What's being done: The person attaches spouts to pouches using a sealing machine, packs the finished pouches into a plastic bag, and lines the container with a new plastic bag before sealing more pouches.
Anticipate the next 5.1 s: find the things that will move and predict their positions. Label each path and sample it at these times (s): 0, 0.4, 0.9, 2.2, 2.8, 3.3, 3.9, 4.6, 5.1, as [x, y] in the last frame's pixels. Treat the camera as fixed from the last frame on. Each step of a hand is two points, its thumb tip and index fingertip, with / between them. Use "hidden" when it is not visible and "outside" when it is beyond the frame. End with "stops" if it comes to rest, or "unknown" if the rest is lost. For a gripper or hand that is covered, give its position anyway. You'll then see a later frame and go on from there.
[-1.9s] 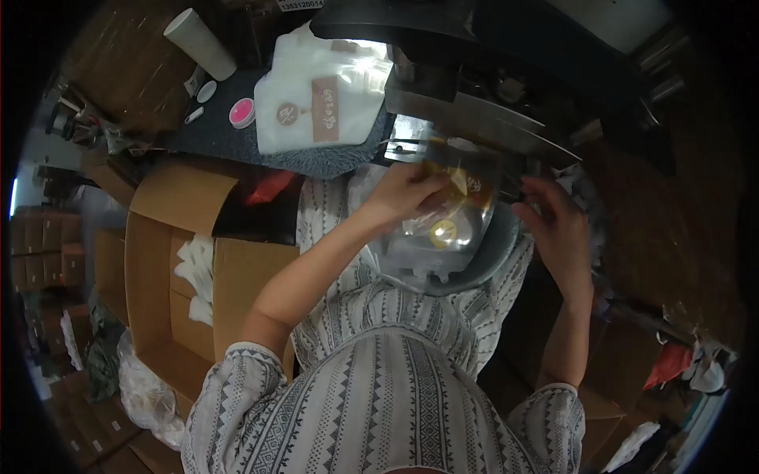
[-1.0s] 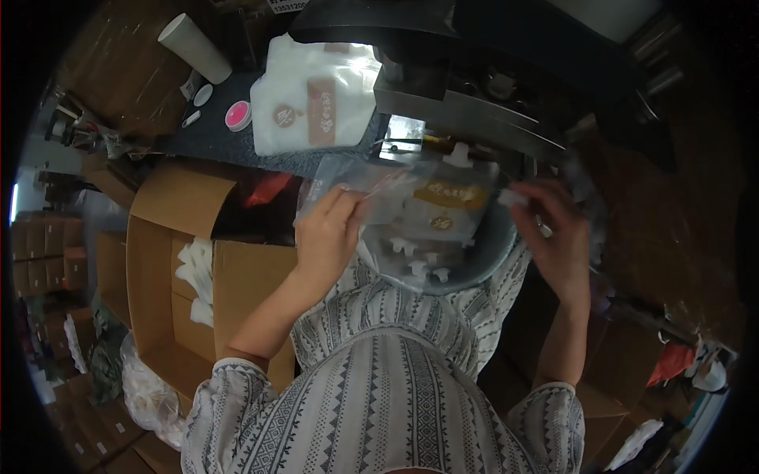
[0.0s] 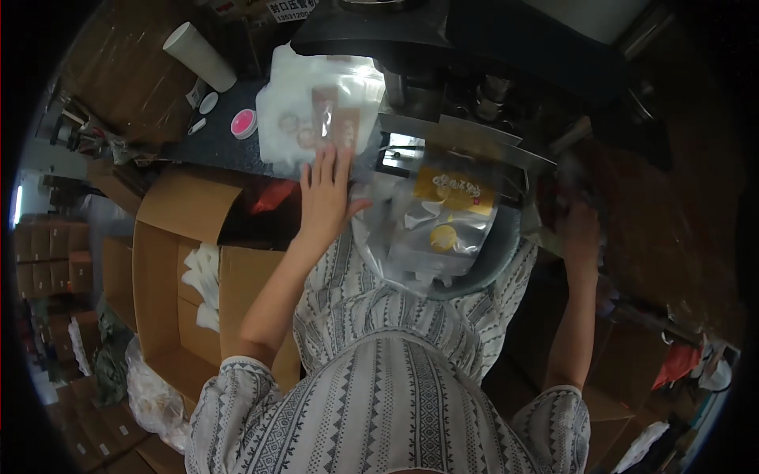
clear pouch with yellow label: [330, 128] [369, 200] [446, 222] hidden hidden hidden hidden hidden hidden
clear pouch with yellow label: hidden [319, 115] [319, 115] [415, 219] [447, 214] [447, 214] hidden hidden hidden
clear pouch with yellow label: hidden hidden hidden [320, 117] [322, 116] [363, 197] [449, 212] [417, 219] [417, 219]
clear pouch with yellow label: hidden hidden hidden hidden hidden [319, 115] [319, 115] [323, 144] [310, 147]
white plastic spout: hidden [502, 204] [467, 156] hidden hidden hidden hidden hidden hidden
white plastic spout: hidden hidden hidden [464, 210] [461, 184] [459, 163] hidden hidden hidden
white plastic spout: hidden hidden hidden hidden hidden [507, 203] [486, 180] [460, 154] hidden
left hand: [365, 194]/[348, 150] [366, 212]/[366, 204] [444, 196]/[436, 207] [412, 236]/[412, 227] [350, 169]/[332, 136] [356, 209]/[358, 198] [441, 181]/[441, 199] [331, 184]/[334, 159] [285, 165]/[283, 156]
right hand: [565, 212]/[568, 187] [503, 216]/[513, 195] [501, 202]/[513, 176] [462, 227]/[460, 204] [570, 220]/[574, 212] [515, 217]/[516, 199] [537, 217]/[545, 195] [565, 220]/[566, 208] [473, 212]/[478, 187]

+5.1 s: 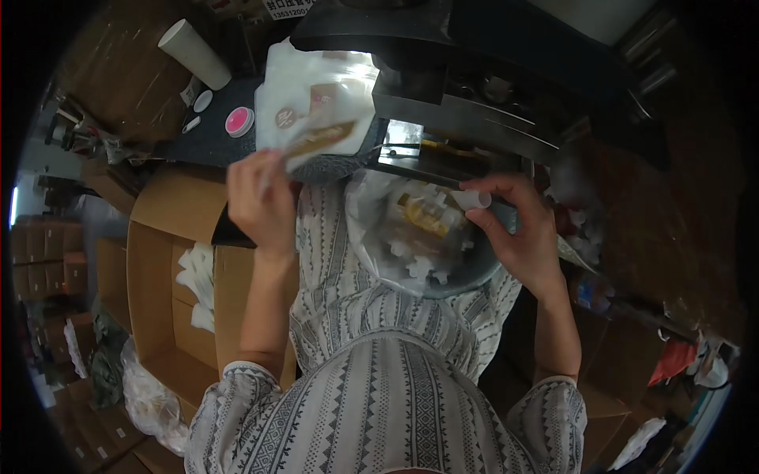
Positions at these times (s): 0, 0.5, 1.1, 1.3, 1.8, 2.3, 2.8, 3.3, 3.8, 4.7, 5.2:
clear pouch with yellow label: [306, 145] [316, 149] [309, 158] [185, 126] [326, 166] [408, 225] [435, 233] [451, 214] [450, 212] hidden hidden
clear pouch with yellow label: hidden hidden hidden [321, 119] [321, 119] [321, 119] [321, 119] [321, 119] [332, 177] [442, 212] [442, 212]
clear pouch with yellow label: hidden hidden hidden hidden hidden hidden hidden hidden [320, 112] [320, 112] [353, 188]
white plastic spout: [472, 199] [455, 196] [455, 209] [453, 211] [449, 208] [455, 214] [477, 227] hidden hidden hidden hidden
white plastic spout: hidden hidden hidden hidden hidden hidden hidden hidden [503, 192] [476, 166] [458, 150]
left hand: [280, 162]/[279, 154] [320, 182]/[325, 154] [302, 167]/[287, 141] [221, 148]/[208, 133] [328, 194]/[326, 179] [398, 235]/[398, 229] [418, 239]/[420, 231] [443, 181]/[443, 192] [326, 195]/[329, 185] [364, 150]/[344, 123] [337, 202]/[339, 193]
right hand: [472, 210]/[477, 185] [459, 207]/[455, 186] [459, 220]/[455, 202] [454, 222]/[454, 201] [451, 219]/[449, 199] [463, 221]/[458, 207] [482, 232]/[476, 216] [544, 203]/[554, 179] [512, 203]/[508, 184] [558, 209]/[561, 190] [496, 211]/[495, 193]

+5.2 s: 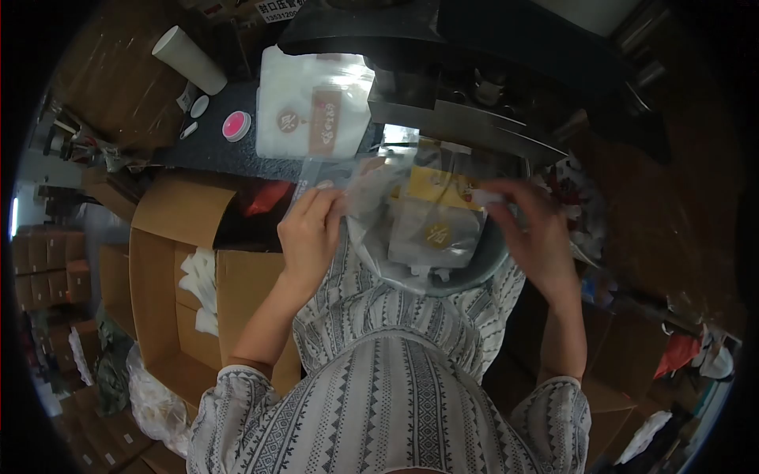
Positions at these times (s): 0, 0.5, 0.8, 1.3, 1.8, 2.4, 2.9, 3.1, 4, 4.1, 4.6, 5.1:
clear pouch with yellow label: [350, 190] [437, 218] [421, 207] [421, 207] [421, 207] hidden hidden hidden hidden hidden hidden hidden
clear pouch with yellow label: [317, 116] [317, 116] [317, 116] [307, 114] [310, 167] [414, 216] [426, 214] [442, 221] [439, 212] hidden hidden hidden
clear pouch with yellow label: hidden hidden hidden hidden [305, 113] [305, 113] [305, 113] [305, 113] [364, 200] [383, 209] [444, 209] [444, 209]
clear pouch with yellow label: hidden hidden hidden hidden hidden hidden hidden hidden [305, 114] [305, 114] [305, 114] [319, 160]
white plastic spout: [486, 197] [459, 148] [458, 149] [458, 150] hidden hidden hidden hidden hidden hidden hidden hidden
white plastic spout: hidden hidden hidden hidden hidden [458, 206] [469, 211] [458, 153] [451, 162] [450, 163] hidden hidden
left hand: [335, 203]/[337, 195] [430, 198]/[429, 195] [380, 153]/[382, 154] [326, 102]/[307, 76] [329, 191]/[324, 170] [413, 233]/[411, 225] [418, 237]/[418, 229] [432, 194]/[433, 197] [356, 211]/[357, 202] [388, 230]/[392, 222] [418, 159]/[417, 164] [329, 184]/[331, 162]
right hand: [496, 208]/[494, 190] [502, 197]/[505, 169] [545, 197]/[549, 180] [545, 193]/[543, 178] [550, 195]/[555, 187] [463, 216]/[466, 197] [472, 218]/[471, 200] [512, 197]/[517, 172] [442, 210]/[426, 190] [442, 217]/[427, 191] [556, 184]/[564, 165] [555, 196]/[555, 176]

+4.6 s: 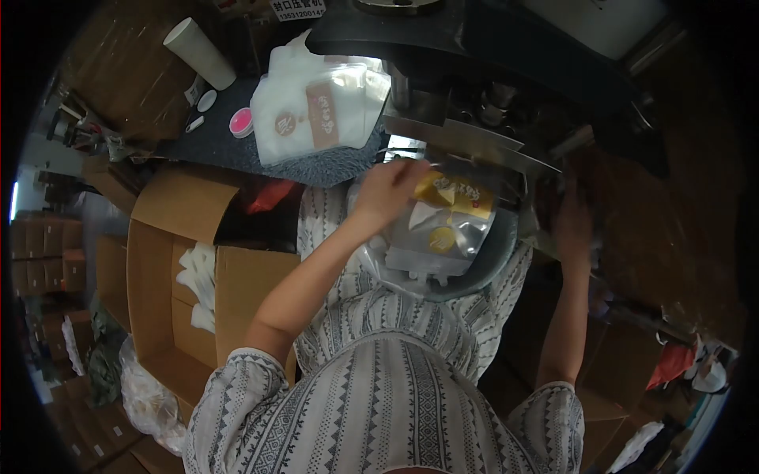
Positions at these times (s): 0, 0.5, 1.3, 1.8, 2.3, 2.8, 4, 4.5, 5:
clear pouch with yellow label: [317, 115] [327, 161] [387, 203] [451, 217] [449, 219] hidden hidden hidden hidden
clear pouch with yellow label: hidden hidden [319, 113] [319, 113] [317, 157] [375, 209] [447, 222] hidden hidden
clear pouch with yellow label: hidden hidden hidden hidden [327, 128] [327, 128] [357, 199] [453, 216] [453, 218]
clear pouch with yellow label: hidden hidden hidden hidden hidden hidden [321, 112] [321, 112] [328, 138]
white plastic spout: hidden hidden [484, 202] [465, 153] hidden hidden hidden hidden hidden
white plastic spout: hidden hidden hidden hidden [546, 194] [437, 206] hidden hidden hidden
white plastic spout: hidden hidden hidden hidden hidden hidden [479, 207] [466, 154] hidden
left hand: [425, 165]/[423, 170] [335, 185]/[338, 163] [380, 217]/[382, 208] [445, 186]/[443, 202] [338, 186]/[328, 166] [359, 217]/[361, 206] [355, 206]/[357, 195] [450, 187]/[451, 199] [351, 190]/[345, 156]
right hand: [556, 195]/[565, 177] [555, 207]/[556, 187] [480, 211]/[487, 191] [511, 211]/[522, 186] [547, 204]/[550, 192] [449, 213]/[441, 197] [487, 214]/[490, 194] [522, 211]/[531, 187] [561, 220]/[565, 204]

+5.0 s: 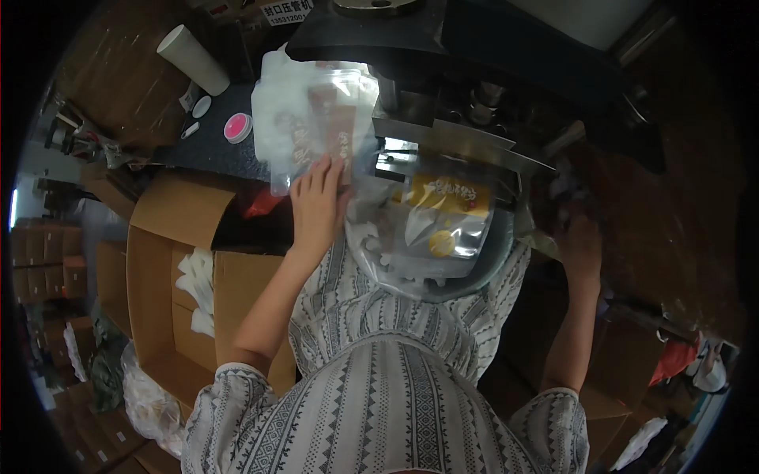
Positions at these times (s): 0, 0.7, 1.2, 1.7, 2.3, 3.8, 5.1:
clear pouch with yellow label: [320, 142] [397, 216] [444, 223] [441, 220] hidden hidden hidden
clear pouch with yellow label: hidden [324, 134] [324, 134] [328, 145] [366, 208] [439, 211] hidden
clear pouch with yellow label: hidden hidden hidden hidden [313, 118] [309, 109] [441, 222]
white plastic spout: hidden [457, 208] [460, 159] hidden hidden hidden hidden
white plastic spout: hidden hidden hidden hidden [437, 208] [452, 162] hidden
left hand: [345, 193]/[338, 160] [381, 230]/[384, 221] [433, 196]/[433, 212] [346, 184]/[337, 163] [350, 224]/[352, 216] [335, 121]/[308, 91] [365, 145]/[348, 124]
right hand: [558, 219]/[561, 202] [450, 218]/[463, 197] [508, 216]/[517, 189] [554, 201]/[557, 184] [463, 229]/[444, 208] [544, 207]/[547, 194] [563, 198]/[569, 181]

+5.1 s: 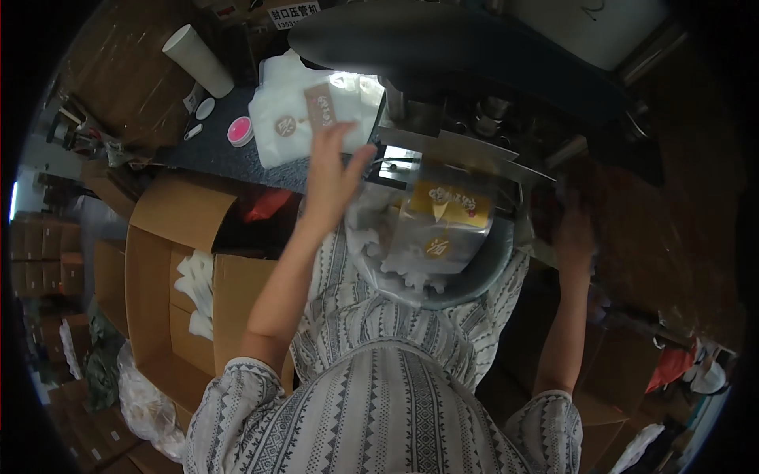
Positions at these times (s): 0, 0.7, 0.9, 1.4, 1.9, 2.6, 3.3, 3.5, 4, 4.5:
clear pouch with yellow label: [315, 116] [361, 197] [389, 215] [446, 227] [449, 232] [449, 232] hidden hidden hidden hidden
clear pouch with yellow label: hidden [322, 118] [322, 118] [322, 118] [317, 167] [358, 204] [424, 253] [445, 224] [423, 229] [423, 229]
white plastic spout: hidden [500, 214] [454, 214] hidden hidden [476, 204] hidden hidden hidden hidden
white plastic spout: hidden hidden hidden hidden hidden hidden [460, 202] [455, 164] hidden hidden
left hand: [369, 152]/[352, 131] [347, 215]/[349, 206] [367, 226]/[367, 216] [437, 199]/[438, 213] [326, 199]/[324, 182] [362, 221]/[360, 216] [421, 242]/[414, 244] [439, 200]/[434, 214] [334, 187]/[345, 202] [421, 246]/[417, 233]
right hand: [562, 207]/[569, 191] [512, 223]/[508, 203] [465, 221]/[464, 198] [534, 207]/[543, 189] [544, 214]/[542, 201] [542, 206]/[543, 190] [477, 221]/[479, 203] [523, 217]/[528, 201] [512, 277]/[532, 274] [499, 299]/[489, 301]

